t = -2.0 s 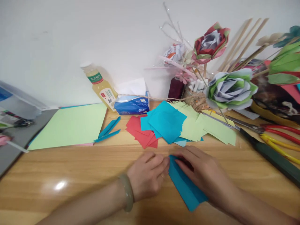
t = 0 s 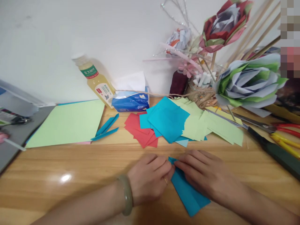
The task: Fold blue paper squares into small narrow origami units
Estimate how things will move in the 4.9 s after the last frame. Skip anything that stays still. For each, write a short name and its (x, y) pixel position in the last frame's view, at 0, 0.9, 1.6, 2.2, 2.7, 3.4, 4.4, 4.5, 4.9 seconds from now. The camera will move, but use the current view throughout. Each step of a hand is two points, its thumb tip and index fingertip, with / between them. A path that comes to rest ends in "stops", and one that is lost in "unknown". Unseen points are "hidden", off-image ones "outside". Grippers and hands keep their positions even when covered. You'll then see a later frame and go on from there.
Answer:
folded blue paper: (187, 187) (187, 188) (179, 174) (173, 167) (173, 165) (172, 163) (174, 165) (179, 168) (170, 172)
left hand: (171, 172)/(172, 170) (169, 175)/(176, 167) (165, 179)/(173, 177) (163, 184)/(165, 183) (159, 190)/(163, 186) (162, 184)/(166, 179) (162, 182)/(161, 184) (161, 176)/(161, 173) (160, 174)/(162, 169)
right hand: (185, 169)/(176, 165) (193, 174)/(177, 162) (194, 201)/(183, 194) (177, 179)/(176, 186) (174, 179)/(175, 186) (175, 174)/(177, 184) (194, 204)/(172, 186) (193, 209)/(169, 192) (168, 193)/(158, 185)

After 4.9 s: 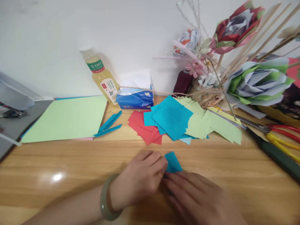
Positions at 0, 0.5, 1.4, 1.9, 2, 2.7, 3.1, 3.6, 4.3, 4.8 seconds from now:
folded blue paper: (175, 167) (175, 177) (176, 178) (175, 179) (175, 179) (175, 179) (176, 179) (176, 181) (175, 182) (179, 173)
right hand: (176, 187)/(164, 180) (178, 157)/(174, 154) (177, 155)/(170, 148) (179, 166)/(172, 164) (178, 166)/(171, 164) (183, 168)/(170, 164) (180, 170)/(169, 164) (177, 168)/(168, 165) (185, 172)/(172, 162) (206, 206)/(186, 190)

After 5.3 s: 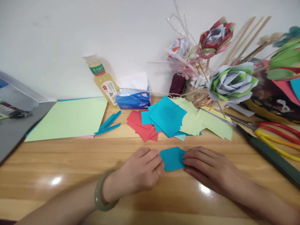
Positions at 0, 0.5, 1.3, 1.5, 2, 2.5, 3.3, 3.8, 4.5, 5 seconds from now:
folded blue paper: (172, 159) (172, 158) (172, 156) (172, 156) (171, 156) (172, 156) (173, 156) (174, 156) (165, 155) (172, 154)
left hand: (163, 166)/(161, 166) (165, 163)/(165, 168) (163, 158)/(164, 165) (162, 159)/(163, 166) (163, 159)/(162, 164) (162, 159)/(162, 164) (164, 171)/(169, 167) (159, 171)/(163, 166) (163, 152)/(165, 151) (164, 167)/(165, 162)
right hand: (187, 167)/(184, 165) (185, 161)/(184, 164) (187, 160)/(186, 162) (185, 155)/(186, 161) (184, 155)/(185, 160) (185, 154)/(183, 157) (202, 171)/(183, 166) (208, 183)/(187, 171) (184, 156)/(171, 151) (188, 160)/(177, 153)

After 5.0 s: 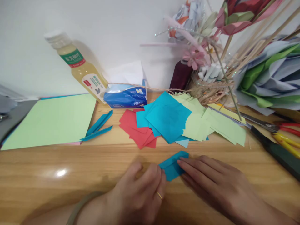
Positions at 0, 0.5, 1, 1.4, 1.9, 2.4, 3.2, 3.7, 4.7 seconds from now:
folded blue paper: (172, 166) (170, 162) (169, 159) (168, 159) (168, 159) (169, 159) (169, 159) stops
left hand: (163, 186)/(164, 175) (160, 165)/(162, 163) (162, 164)/(162, 165) (160, 162)/(161, 165) (158, 160)/(158, 165) (157, 159)/(163, 156) (159, 184)/(165, 166) (156, 185)/(163, 166) (158, 186)/(165, 169)
right hand: (193, 177)/(179, 165) (186, 170)/(180, 166) (185, 163)/(180, 163) (184, 160)/(183, 165) (181, 159)/(184, 164) (181, 157)/(184, 162) (180, 156)/(184, 161) (180, 156)/(185, 161) (182, 173)/(171, 157)

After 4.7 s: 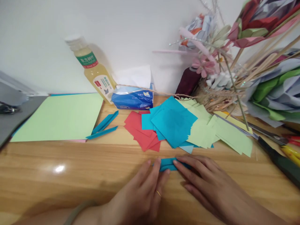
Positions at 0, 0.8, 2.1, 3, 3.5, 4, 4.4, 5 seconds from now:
left hand: (160, 191)/(168, 173) (159, 189)/(167, 171) (159, 187)/(164, 174) (160, 187)/(169, 171) (160, 190)/(167, 170) (156, 186)/(163, 171) (156, 183)/(163, 178) (166, 169)/(163, 170)
right hand: (185, 179)/(175, 163) (186, 162)/(188, 171) (199, 188)/(177, 173) (191, 170)/(187, 166) (187, 161)/(189, 169) (187, 162)/(181, 160) (187, 168)/(177, 164) (184, 170)/(180, 172)

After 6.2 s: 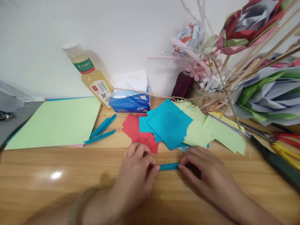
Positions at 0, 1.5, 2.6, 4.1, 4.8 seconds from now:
folded blue paper: (168, 167) (165, 165) (167, 166) (166, 175) (162, 165)
left hand: (156, 162)/(155, 169) (156, 178)/(159, 169) (147, 181)/(151, 172) (163, 174)/(155, 180) (157, 161)/(151, 170)
right hand: (182, 163)/(184, 169) (191, 181)/(172, 166) (195, 174)/(177, 161) (180, 173)/(189, 189) (168, 174)/(181, 185)

